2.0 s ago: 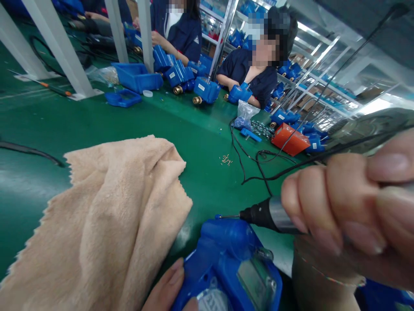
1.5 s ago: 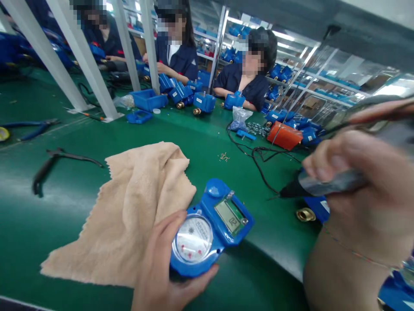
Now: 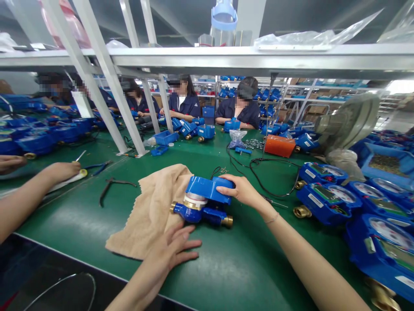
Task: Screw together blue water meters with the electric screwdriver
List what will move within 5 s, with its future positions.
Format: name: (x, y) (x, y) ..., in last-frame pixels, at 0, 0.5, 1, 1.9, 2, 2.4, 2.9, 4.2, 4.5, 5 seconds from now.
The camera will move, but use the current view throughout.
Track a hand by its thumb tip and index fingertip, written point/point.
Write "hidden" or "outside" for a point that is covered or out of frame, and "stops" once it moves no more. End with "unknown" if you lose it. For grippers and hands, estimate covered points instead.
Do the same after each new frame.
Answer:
blue water meter with brass fittings: (204, 200) (214, 192) (197, 199) (205, 210) (207, 212) stops
black and silver electric screwdriver: hidden hidden (243, 191) (256, 157) (263, 147) (244, 145) (235, 159) (241, 157) (241, 156) (263, 150)
left hand: (188, 225)/(188, 219) (207, 185)/(202, 181) (208, 179)/(197, 172) (221, 183)/(222, 178) (224, 182)/(224, 181) (226, 183)/(225, 183) (224, 178)/(224, 183) stops
right hand: (217, 189)/(217, 181) (226, 188)/(232, 178) (216, 191)/(214, 200) (247, 156)/(249, 155) (252, 140)/(254, 139) (231, 147)/(238, 143) (223, 162)/(227, 157) (229, 162)/(233, 161) (228, 160)/(231, 159) (247, 157)/(249, 148)

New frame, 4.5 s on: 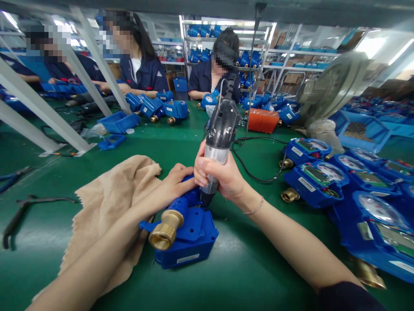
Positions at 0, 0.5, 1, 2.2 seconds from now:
black and silver electric screwdriver: (217, 151) (265, 145) (227, 175) (231, 177)
right hand: (196, 159)/(203, 153) (226, 162)/(230, 138) (199, 188)/(202, 171) (209, 198)/(215, 189)

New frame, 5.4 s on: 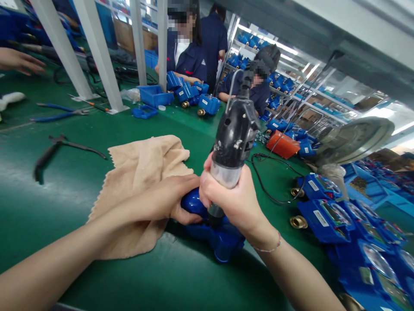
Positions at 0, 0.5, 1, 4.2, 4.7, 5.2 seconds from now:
black and silver electric screwdriver: (228, 162) (215, 165) hidden hidden hidden (312, 183)
left hand: (199, 213)/(205, 198) (195, 216)/(208, 203) (198, 218)/(211, 192) unknown
right hand: (196, 180)/(206, 168) (180, 201)/(197, 181) unknown

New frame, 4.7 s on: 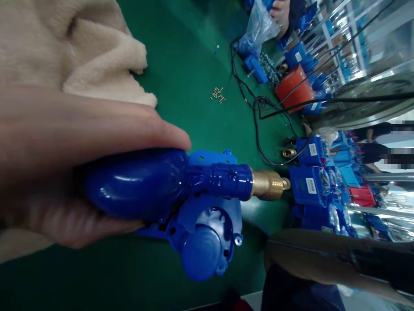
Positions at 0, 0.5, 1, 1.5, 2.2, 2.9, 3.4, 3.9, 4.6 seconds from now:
blue water meter with brass fittings: hidden (178, 213) (179, 206) (171, 216) (174, 217) (180, 199) (182, 188) (171, 148) (177, 161)
black and silver electric screwdriver: hidden hidden hidden hidden hidden (313, 117) (258, 144) (266, 151) (266, 151)
blue display cover with window: hidden hidden hidden hidden hidden hidden (215, 191) (221, 180) (231, 158)

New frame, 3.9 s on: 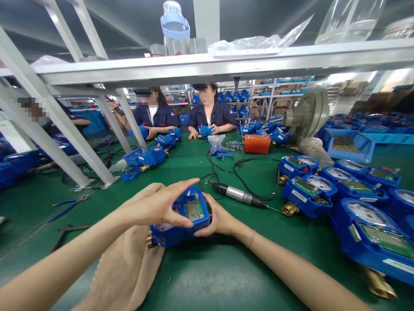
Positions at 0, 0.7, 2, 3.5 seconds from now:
blue water meter with brass fittings: (180, 219) (179, 221) (179, 220) (179, 239)
black and silver electric screwdriver: (239, 195) (239, 195) (239, 195) (233, 153)
blue display cover with window: (203, 223) (197, 210) (202, 172) (202, 172)
right hand: (195, 240)/(196, 192) (191, 241)/(197, 196) (199, 237)/(201, 192) (221, 147)/(222, 148)

